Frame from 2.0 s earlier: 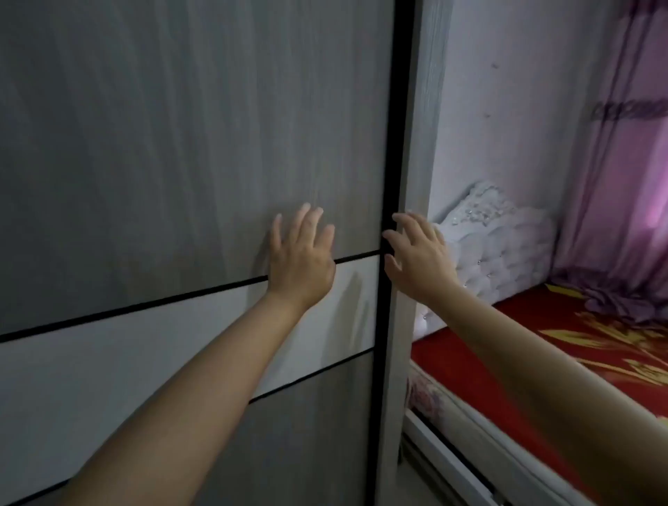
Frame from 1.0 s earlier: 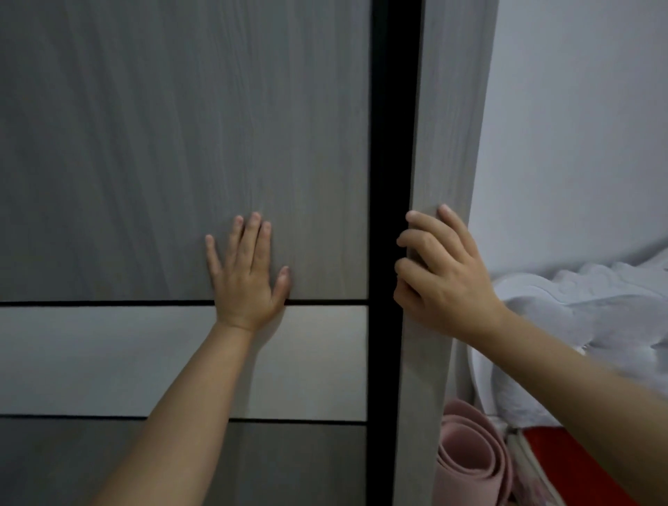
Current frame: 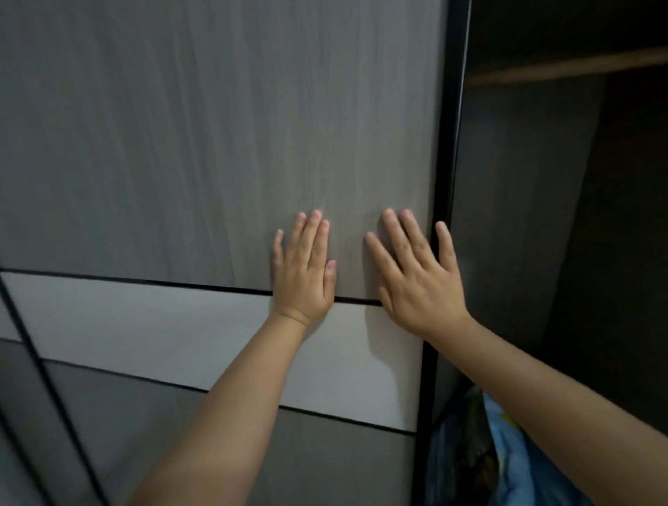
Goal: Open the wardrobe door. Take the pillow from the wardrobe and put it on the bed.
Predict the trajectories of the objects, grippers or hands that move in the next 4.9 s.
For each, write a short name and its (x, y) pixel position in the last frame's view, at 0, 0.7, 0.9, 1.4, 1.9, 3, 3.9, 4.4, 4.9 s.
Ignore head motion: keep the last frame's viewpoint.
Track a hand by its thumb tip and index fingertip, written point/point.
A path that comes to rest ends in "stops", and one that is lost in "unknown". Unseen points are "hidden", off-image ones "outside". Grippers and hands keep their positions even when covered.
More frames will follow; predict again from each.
grey sliding wardrobe door with white stripe: (219, 261) (65, 249) (35, 244) (28, 245) (105, 292) hidden hidden hidden hidden
multicolored patterned pillow: (491, 454) (491, 454) (491, 454) (491, 454) (491, 454) (477, 490) (428, 495) outside hidden
left hand: (328, 256)/(318, 219) (142, 257)/(130, 224) (103, 260)/(95, 229) (78, 266)/(80, 236) (169, 389)/(182, 395) (439, 449)/(435, 452) (436, 477)/(464, 483) outside unknown
right hand: (389, 277)/(381, 233) (186, 263)/(185, 236) (143, 259)/(146, 236) (137, 260)/(142, 236) (263, 466)/(280, 419) (506, 471)/(531, 487) outside outside unknown

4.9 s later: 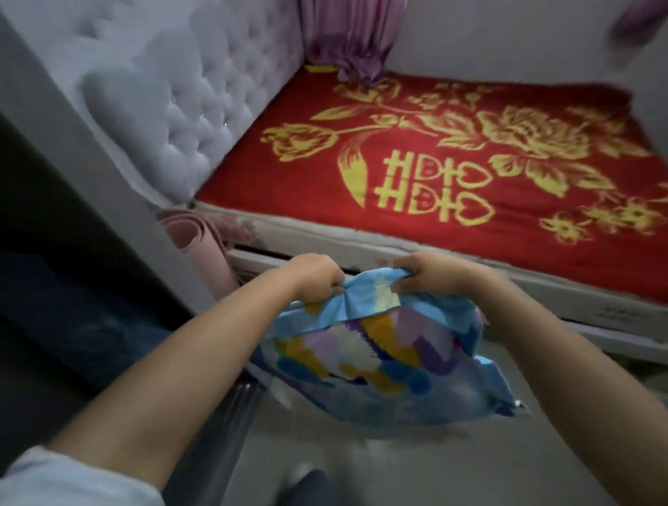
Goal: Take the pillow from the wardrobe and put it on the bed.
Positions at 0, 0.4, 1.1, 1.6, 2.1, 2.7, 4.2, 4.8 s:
multicolored patterned pillow: (376, 349) (387, 149) outside (289, 84) (293, 136) (296, 132) (319, 86) (319, 86)
left hand: (343, 288)/(332, 291) (374, 96)/(363, 107) outside (271, 74)/(268, 81) (260, 141)/(247, 133) (260, 137)/(252, 135) (256, 29)/(254, 29) (168, 99)/(162, 107)
right hand: (389, 287)/(403, 291) (416, 101)/(434, 91) outside (316, 101)/(318, 108) (299, 156)/(319, 159) (308, 137)/(318, 133) (289, 28)/(289, 32) (200, 86)/(190, 87)

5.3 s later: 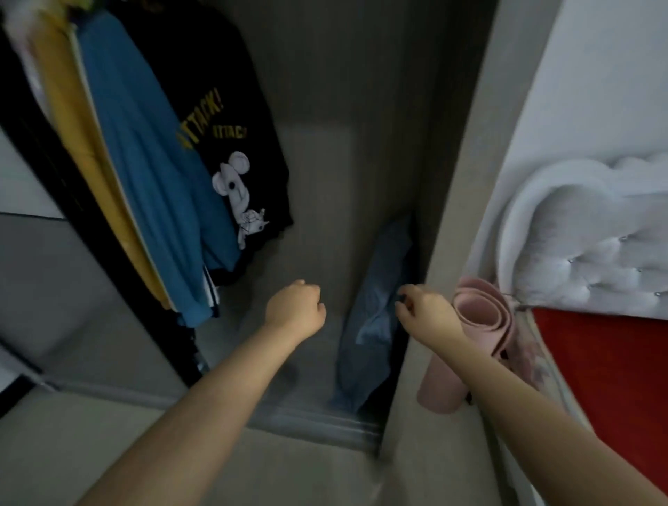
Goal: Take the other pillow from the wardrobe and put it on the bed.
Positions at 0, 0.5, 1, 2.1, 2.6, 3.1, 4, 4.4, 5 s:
plain blue pillow: (374, 318) (362, 290) (355, 296) (282, 353) (310, 451) outside outside outside outside
left hand: (318, 299)/(310, 303) (265, 255)/(264, 258) (277, 272)/(277, 277) (210, 325)/(222, 322) (298, 373)/(298, 374) outside outside outside (640, 358)/(624, 327)
right hand: (398, 302)/(400, 297) (370, 269)/(390, 274) (340, 308)/(346, 297) (267, 376)/(279, 369) (361, 478)/(367, 473) outside outside outside outside

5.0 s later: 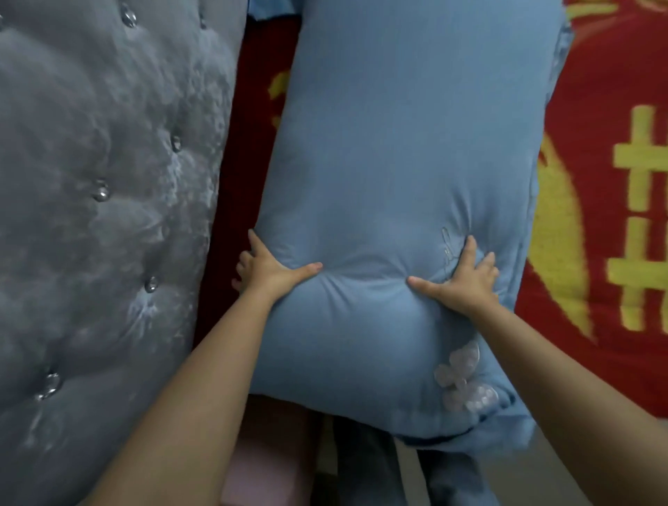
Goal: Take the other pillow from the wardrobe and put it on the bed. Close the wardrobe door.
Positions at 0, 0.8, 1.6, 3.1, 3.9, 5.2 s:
plain blue pillow: (402, 209) (339, 234) outside stops
left hand: (321, 265)/(248, 233) (227, 240)/(166, 216) outside unknown
right hand: (405, 279)/(469, 237) (433, 236)/(452, 212) outside unknown

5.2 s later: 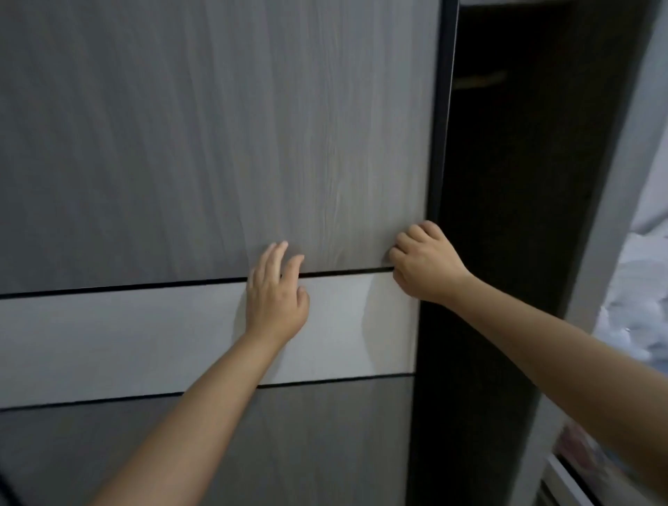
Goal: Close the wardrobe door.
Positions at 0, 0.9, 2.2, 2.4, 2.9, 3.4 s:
grey sliding wardrobe door with white stripe: (204, 261) (479, 256) (449, 231) (460, 233) (484, 242) (502, 228)
left hand: (290, 299)/(291, 271) (478, 300)/(457, 260) (387, 266)/(353, 245) (400, 270)/(367, 247) (430, 284)/(403, 254) (448, 219)/(422, 189)
right hand: (406, 285)/(411, 278) (554, 268)/(542, 260) (465, 214)/(454, 166) (479, 218)/(472, 170) (511, 219)/(505, 172) (525, 215)/(516, 172)

